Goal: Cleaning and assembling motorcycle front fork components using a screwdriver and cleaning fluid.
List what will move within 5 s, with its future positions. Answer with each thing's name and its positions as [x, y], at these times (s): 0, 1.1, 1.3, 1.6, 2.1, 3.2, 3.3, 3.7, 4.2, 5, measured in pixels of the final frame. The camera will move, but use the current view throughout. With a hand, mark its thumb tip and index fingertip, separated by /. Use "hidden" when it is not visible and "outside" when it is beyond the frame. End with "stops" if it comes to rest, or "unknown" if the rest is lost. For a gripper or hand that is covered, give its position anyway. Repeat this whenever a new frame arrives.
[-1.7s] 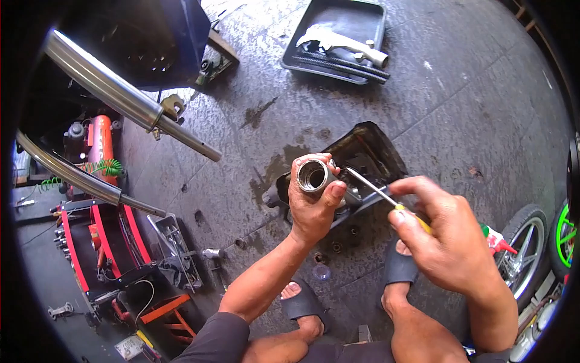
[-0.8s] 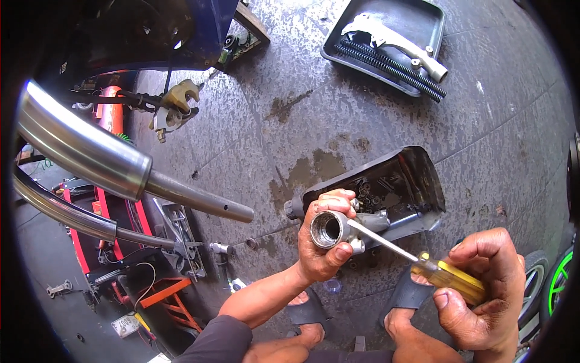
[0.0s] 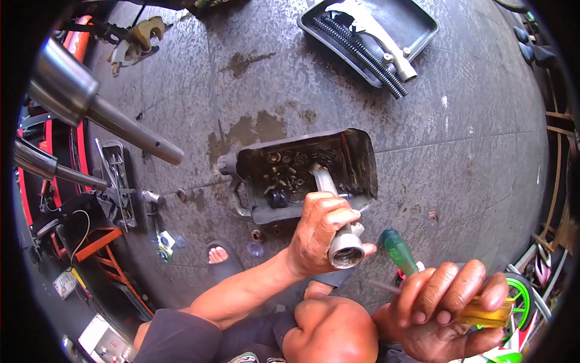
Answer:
silver fork outer tube: [333, 211] [327, 219] [329, 215] [330, 215] [333, 212] [336, 213] [334, 214] [331, 211] [330, 210] [315, 210]
yellow-handled screwdriver: [440, 305] [389, 301] [387, 293] [393, 299] [404, 308] [410, 307] [399, 304] [405, 314] [395, 290] [429, 283]
left hand: [373, 245]/[358, 215] [357, 240]/[350, 238] [359, 242]/[352, 239] [359, 237]/[352, 235] [359, 232]/[355, 229] [360, 231]/[357, 229] [358, 230]/[355, 229] [357, 226]/[353, 226] [358, 228]/[351, 229] [344, 230]/[322, 223]
right hand: [490, 359]/[496, 294] [474, 353]/[414, 344] [458, 323]/[389, 326] [452, 322]/[400, 323] [476, 337]/[426, 328] [482, 342]/[419, 335] [460, 331]/[398, 324] [471, 360]/[415, 344] [460, 314]/[400, 308] [481, 305]/[450, 298]

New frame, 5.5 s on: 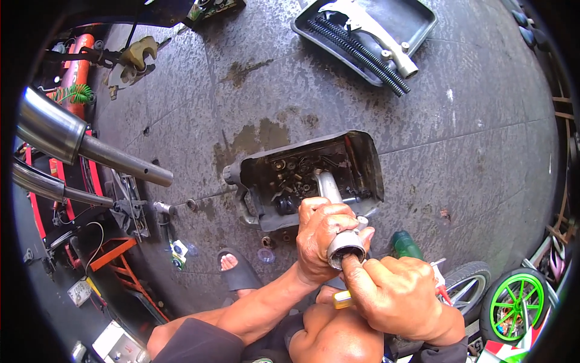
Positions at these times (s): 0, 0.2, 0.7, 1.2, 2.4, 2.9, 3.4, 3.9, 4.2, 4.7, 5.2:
silver fork outer tube: [335, 211] [332, 205] [326, 194] [346, 195] [329, 207] [330, 208] [321, 214] [334, 224] stops
yellow-handled screwdriver: [358, 292] [351, 288] [320, 287] [382, 271] [398, 271] [408, 286] [403, 281] [401, 311] [407, 321] [417, 318] [409, 330]
left hand: [367, 230]/[355, 224] [364, 217]/[349, 212] [359, 190]/[321, 186] [380, 212]/[363, 197] [357, 220]/[341, 219] [357, 227]/[344, 223] [355, 229]/[336, 210] [364, 230]/[350, 230] [365, 231]/[351, 230] [364, 227]/[352, 228] [363, 227]/[350, 226]
right hand: [359, 281]/[350, 256] [335, 285]/[334, 252] [291, 300]/[309, 214] [374, 273]/[362, 235] [483, 288]/[407, 279] [497, 320]/[435, 304] [501, 309]/[448, 298] [490, 352]/[431, 334] [453, 341]/[405, 328] [496, 350]/[440, 338] outside

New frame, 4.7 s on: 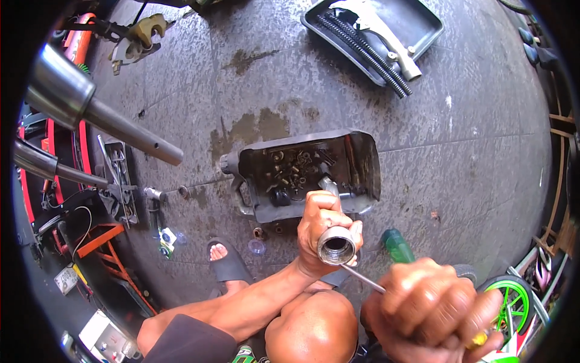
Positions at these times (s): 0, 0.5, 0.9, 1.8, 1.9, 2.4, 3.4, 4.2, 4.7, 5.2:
silver fork outer tube: [333, 216] [333, 214] [338, 218] [339, 218] [330, 217] [339, 217] [322, 210] [307, 212] [314, 199] [308, 197]
yellow-handled screwdriver: [417, 307] [411, 318] [429, 316] [407, 295] [399, 302] [423, 304] [419, 250] [372, 210] [377, 211] [371, 215]
left hand: [360, 222]/[349, 222] [359, 222]/[347, 220] [364, 226]/[351, 222] [361, 225]/[347, 222] [357, 226]/[342, 223] [362, 226]/[349, 222] [351, 226]/[319, 203] [345, 221]/[319, 204] [340, 208]/[312, 190] [331, 198]/[308, 185]
right hand: [493, 336]/[438, 326] outside/[417, 351] [489, 352]/[443, 336] [485, 325]/[427, 321] [469, 318]/[405, 315] [496, 343]/[456, 333] [511, 242]/[468, 258] [464, 188]/[396, 225] [477, 212]/[402, 227] [466, 223]/[394, 225]

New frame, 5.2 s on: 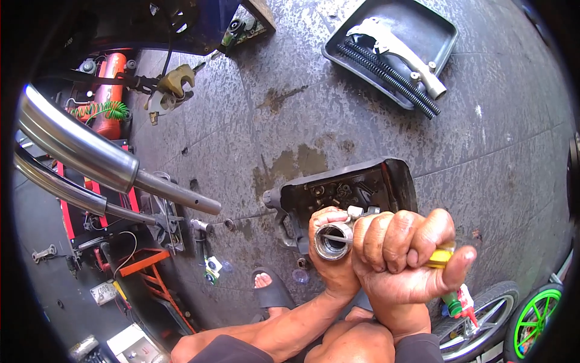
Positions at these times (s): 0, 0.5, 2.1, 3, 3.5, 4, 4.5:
yellow-handled screwdriver: [394, 250] [393, 243] [396, 244] [394, 223] [390, 215] [411, 226] [416, 231]
left hand: [367, 229]/[344, 217] [363, 223]/[340, 214] [369, 225]/[353, 214] [368, 226]/[352, 212] [362, 227]/[352, 217] [373, 233]/[365, 219] [372, 231]/[361, 216]
right hand: [488, 253]/[418, 258] [487, 247]/[422, 255] [486, 251]/[425, 255] [491, 217]/[427, 234] [483, 189]/[414, 219] [505, 211]/[440, 233] [505, 234]/[440, 244]

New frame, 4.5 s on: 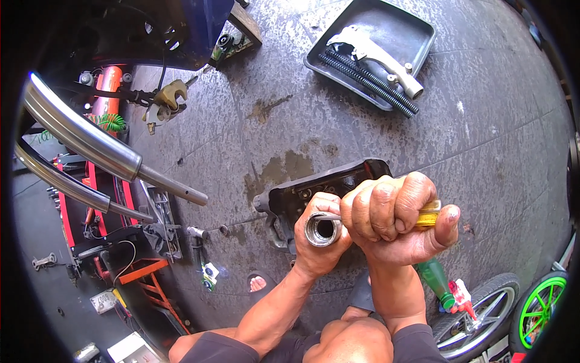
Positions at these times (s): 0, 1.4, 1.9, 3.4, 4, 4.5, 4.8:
silver fork outer tube: [324, 226] [356, 245] [347, 271] [474, 199] [486, 244] [292, 252] [327, 236]
yellow-handled screwdriver: [382, 217] [466, 239] [438, 259] [399, 231] stops
left hand: [353, 228]/[341, 213] [378, 245]/[371, 232] [384, 291]/[365, 282] [337, 215]/[353, 217] [390, 249]/[404, 237] [271, 267]/[254, 241] [357, 242]/[350, 228]
right hand: [472, 212]/[408, 229] [544, 207]/[506, 223] [483, 233]/[455, 244] [475, 193]/[486, 186] [525, 284]/[524, 251] [360, 259]/[355, 258] [419, 277]/[410, 281]

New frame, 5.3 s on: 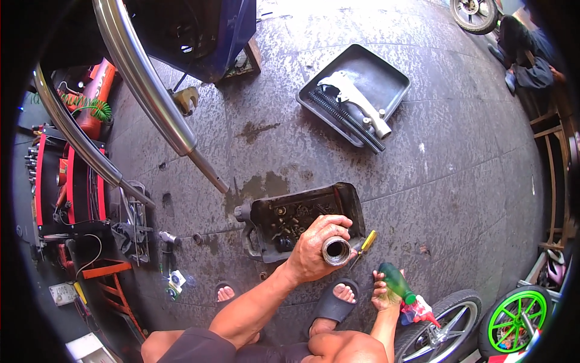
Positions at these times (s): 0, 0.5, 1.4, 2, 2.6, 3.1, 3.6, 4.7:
silver fork outer tube: [334, 248] [314, 232] [318, 244] [330, 244] [327, 231] [315, 228] [313, 223] [316, 229]
green plastic bottle: [396, 282] [413, 293] outside outside outside outside outside outside
left hand: [353, 254]/[348, 236] [337, 244]/[319, 210] [338, 256]/[323, 220] [345, 259]/[332, 252] [334, 243]/[333, 229] [326, 240]/[320, 231] [326, 237]/[319, 223] [330, 240]/[324, 233]
right hand: [406, 270]/[378, 273] [430, 308]/[456, 262] [369, 346]/[435, 305] [373, 346]/[426, 297] [350, 343]/[395, 306] [337, 333]/[381, 300] [346, 331]/[402, 286] [350, 332]/[411, 293]

